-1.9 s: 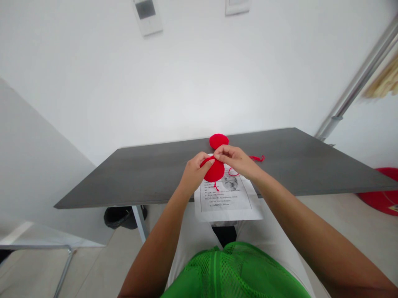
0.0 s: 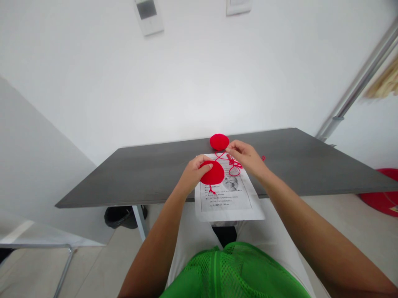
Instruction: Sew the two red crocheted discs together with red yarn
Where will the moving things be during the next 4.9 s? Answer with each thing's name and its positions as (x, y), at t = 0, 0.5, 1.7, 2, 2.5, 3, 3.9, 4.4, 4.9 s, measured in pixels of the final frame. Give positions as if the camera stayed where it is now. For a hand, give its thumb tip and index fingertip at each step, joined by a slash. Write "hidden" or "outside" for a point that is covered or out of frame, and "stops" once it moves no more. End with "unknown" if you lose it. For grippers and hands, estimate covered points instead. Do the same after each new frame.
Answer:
red crocheted disc piece: (212, 172) (211, 173) (214, 173) (214, 174) (198, 164) (217, 170) (206, 170) (214, 171) (213, 171)
loose red yarn strand: (236, 164) (237, 162) (249, 160) (236, 170) (242, 162) (248, 161) (249, 160) (250, 159) (238, 172)
left hand: (213, 165)/(212, 165) (213, 166)/(211, 166) (219, 165)/(214, 171) (221, 170)/(218, 173) (200, 158)/(200, 161) (218, 165)/(215, 165) (207, 161)/(206, 164) (214, 163)/(212, 163) (217, 164)/(214, 164)
right hand: (226, 150)/(230, 154) (236, 143)/(238, 148) (215, 164)/(221, 168) (218, 160)/(224, 164) (247, 145)/(246, 144) (214, 159)/(220, 165) unknown

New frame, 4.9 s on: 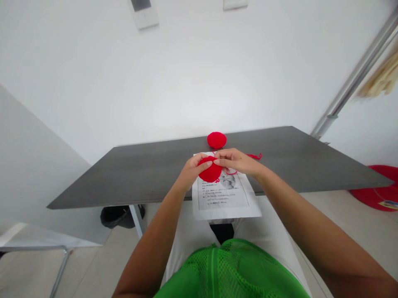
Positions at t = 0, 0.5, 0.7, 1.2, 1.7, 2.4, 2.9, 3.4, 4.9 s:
red crocheted disc piece: (210, 170) (207, 173) (202, 173) (207, 172) (208, 175) (206, 176) (202, 179) (204, 178) (206, 172)
loose red yarn strand: (234, 171) (236, 161) (238, 160) (234, 167) (230, 171) (234, 163) (236, 162) (234, 165) (227, 179)
left hand: (213, 162)/(210, 162) (212, 166)/(211, 167) (207, 164)/(205, 166) (209, 165)/(208, 165) (216, 168)/(212, 166) (212, 167)/(209, 167) (209, 170)/(206, 170) (210, 169)/(208, 169) (211, 159)/(209, 164)
right hand: (212, 162)/(220, 167) (222, 145)/(227, 150) (246, 129)/(250, 135) (222, 148)/(218, 147) (207, 158)/(216, 162) (222, 144)/(228, 152) (231, 137)/(236, 144) (229, 148)/(228, 146) (213, 166)/(216, 170)

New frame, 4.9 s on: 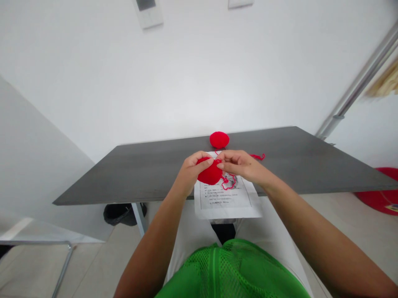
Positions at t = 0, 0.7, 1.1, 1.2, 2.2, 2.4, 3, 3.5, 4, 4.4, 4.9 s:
loose red yarn strand: (231, 179) (229, 179) (230, 176) (231, 176) (230, 178) (230, 178) (230, 177) (232, 184) (236, 165) stops
right hand: (216, 165)/(219, 169) (219, 159)/(221, 167) (222, 156)/(218, 157) (224, 154)/(219, 153) (222, 156)/(222, 164) (220, 157)/(221, 165) (222, 156)/(220, 161) (221, 157)/(234, 172) (219, 155)/(224, 163) (218, 164)/(218, 167) (217, 160)/(218, 162)

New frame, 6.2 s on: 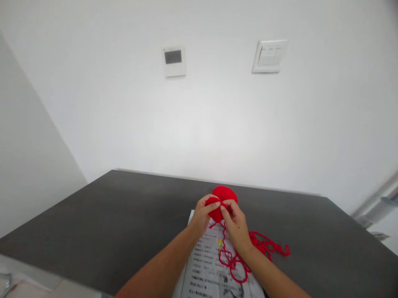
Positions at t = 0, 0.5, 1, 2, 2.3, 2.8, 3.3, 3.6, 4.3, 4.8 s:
red crocheted disc piece: (216, 209) (222, 213) (218, 219) (215, 222) stops
left hand: (222, 203)/(219, 202) (228, 206)/(225, 205) (224, 210)/(219, 212) (221, 215)/(217, 216) stops
right hand: (221, 205)/(219, 209) (227, 209)/(225, 213) (228, 213)/(226, 221) (227, 220)/(224, 223) (226, 220)/(225, 224) (227, 219)/(224, 223) (226, 221)/(225, 224) stops

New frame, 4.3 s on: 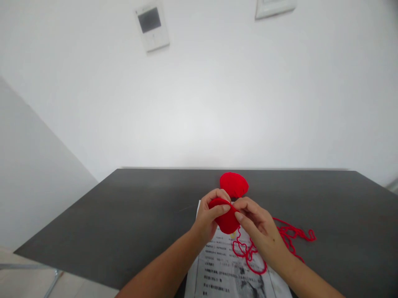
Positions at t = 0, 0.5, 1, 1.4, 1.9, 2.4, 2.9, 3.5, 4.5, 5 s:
left hand: (231, 207)/(225, 208) (231, 207)/(225, 208) (232, 207)/(227, 207) (233, 206)/(227, 206) (231, 202)/(229, 203) (233, 202)/(229, 204) (233, 201)/(229, 202) (237, 208)/(232, 204) stops
right hand: (234, 211)/(233, 217) (234, 211)/(232, 218) (239, 208)/(236, 217) (236, 209)/(236, 215) (237, 206)/(237, 212) (237, 206)/(238, 215) (236, 206)/(238, 211) (240, 209)/(237, 215) (237, 207)/(240, 212) (237, 205)/(238, 209)

